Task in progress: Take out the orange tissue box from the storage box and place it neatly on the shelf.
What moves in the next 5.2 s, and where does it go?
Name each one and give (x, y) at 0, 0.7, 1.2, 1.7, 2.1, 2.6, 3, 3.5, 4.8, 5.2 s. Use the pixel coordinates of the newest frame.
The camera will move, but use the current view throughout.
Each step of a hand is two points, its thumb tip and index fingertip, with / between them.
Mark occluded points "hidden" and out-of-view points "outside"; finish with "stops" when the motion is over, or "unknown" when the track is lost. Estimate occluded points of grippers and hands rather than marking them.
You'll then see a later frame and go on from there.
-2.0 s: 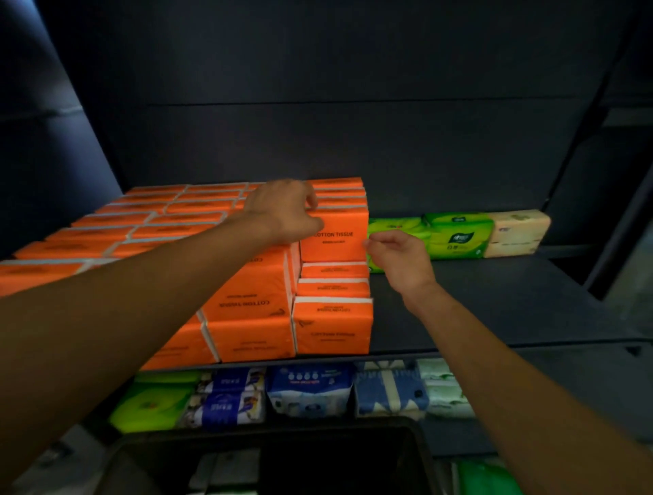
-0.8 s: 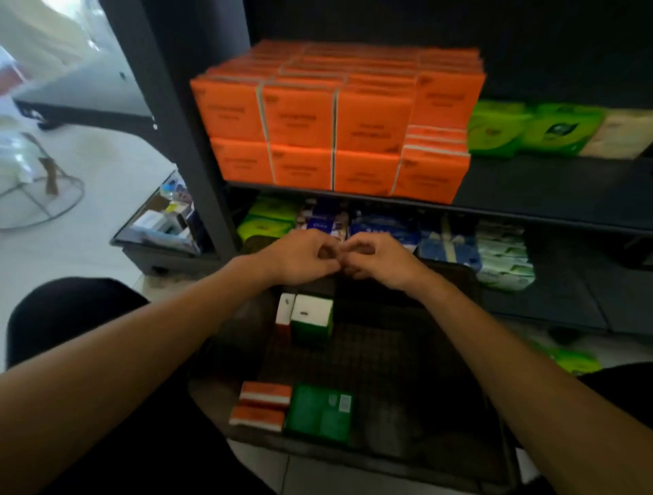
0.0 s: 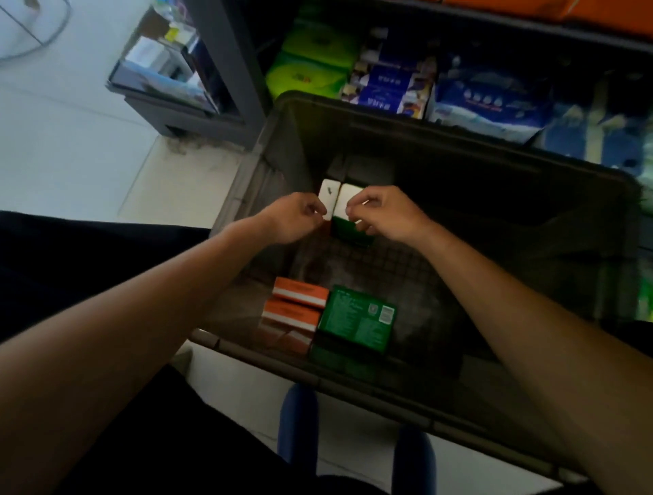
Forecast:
orange tissue pack: (329, 198) (329, 198) (332, 202) (354, 196) (401, 171) (638, 118) outside hidden outside outside
left hand: (321, 217)/(326, 214) (318, 216)/(317, 204) (320, 218)/(325, 210) (335, 201)/(318, 182) (373, 197)/(379, 157) (510, 128)/(645, 36) unknown
right hand: (347, 212)/(346, 212) (328, 193)/(337, 189) (308, 199)/(333, 203) (363, 195)/(365, 198) (437, 184)/(428, 168) outside outside unknown

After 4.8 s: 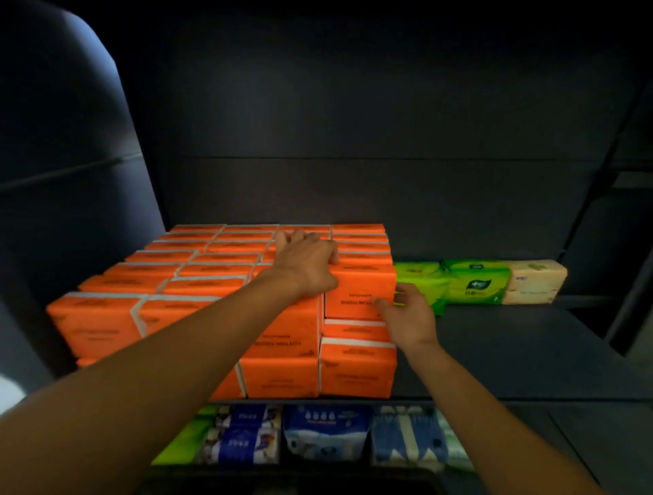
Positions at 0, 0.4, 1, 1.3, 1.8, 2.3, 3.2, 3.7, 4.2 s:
left hand: (335, 277)/(337, 259) (358, 291)/(357, 291) outside outside outside outside outside outside outside
right hand: (375, 299)/(384, 286) (381, 302)/(377, 312) outside outside outside outside outside outside outside

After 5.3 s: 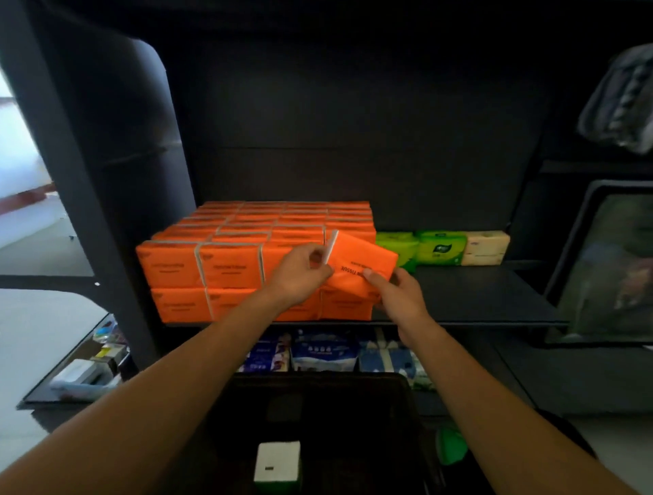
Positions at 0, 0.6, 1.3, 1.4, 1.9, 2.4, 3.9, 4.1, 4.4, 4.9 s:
orange tissue pack: (359, 265) (352, 252) (351, 254) (351, 254) (346, 261) stops
left hand: (330, 270)/(332, 255) (368, 291)/(368, 262) (359, 286)/(362, 266) (359, 287)/(363, 266) (354, 285)/(360, 270) (291, 325)/(303, 326) unknown
right hand: (366, 269)/(373, 267) (373, 261)/(375, 253) (375, 273)/(376, 273) (378, 272)/(377, 272) (381, 274)/(374, 277) (323, 317)/(318, 318) outside outside outside outside

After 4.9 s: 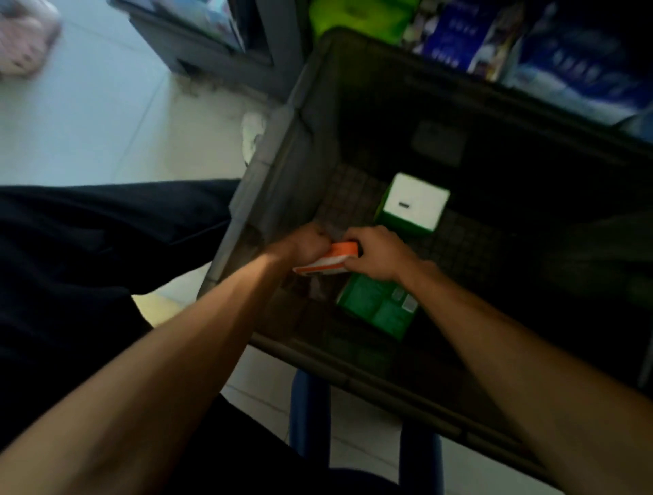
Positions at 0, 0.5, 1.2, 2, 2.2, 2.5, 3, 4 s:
orange tissue pack: (328, 258) (376, 221) (619, 159) hidden hidden hidden hidden outside
left hand: (324, 237)/(322, 242) (350, 213)/(359, 222) (572, 174)/(534, 141) unknown
right hand: (342, 263)/(340, 247) (402, 227)/(393, 206) outside unknown

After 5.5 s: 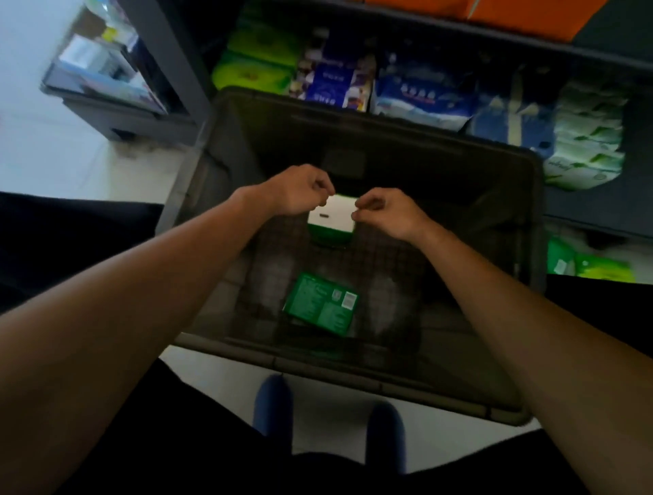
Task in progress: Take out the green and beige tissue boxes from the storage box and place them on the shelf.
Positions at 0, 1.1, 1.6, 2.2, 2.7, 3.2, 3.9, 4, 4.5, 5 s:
green tissue pack with white ends: (333, 218) (327, 211) (369, 163) (406, 147) (415, 152) (451, 156) (520, 128) (516, 124) (585, 120) outside
left hand: (326, 192)/(335, 193) (302, 217)/(309, 205) (333, 195)/(338, 147) (357, 182)/(357, 107) (358, 127)/(383, 102) (387, 103)/(393, 107) (458, 107)/(456, 100) (466, 115)/(459, 97) (519, 128)/(504, 101) outside
right hand: (350, 218)/(353, 210) (329, 228)/(340, 199) (370, 167)/(396, 132) (461, 104)/(458, 74) (462, 137)/(463, 148) (573, 84)/(524, 115) (568, 130)/(559, 130) (561, 126)/(548, 129) (627, 120)/(638, 106) outside

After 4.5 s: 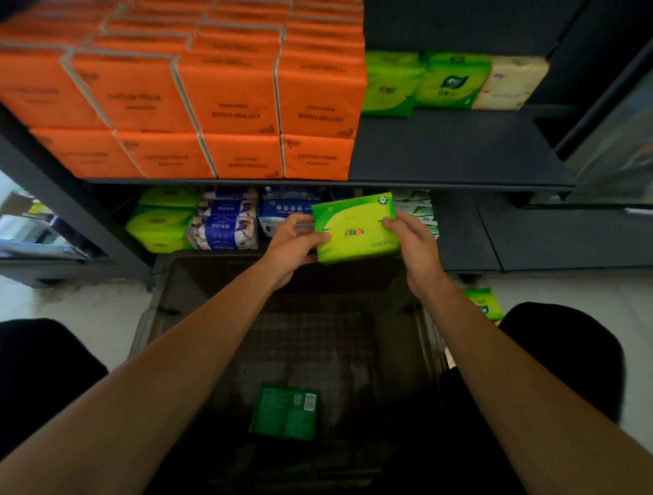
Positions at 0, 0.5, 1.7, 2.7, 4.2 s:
green tissue pack with white ends: (355, 228) (393, 207) (429, 151) (399, 130) (386, 120)
left hand: (329, 235)/(319, 219) (365, 218)/(356, 195) (426, 197)/(403, 188) (425, 169)/(420, 125) (391, 170)/(397, 162)
right hand: (384, 221)/(385, 213) (425, 215)/(431, 199) (444, 189)/(469, 168) (424, 133)/(450, 128) (420, 172)/(407, 167)

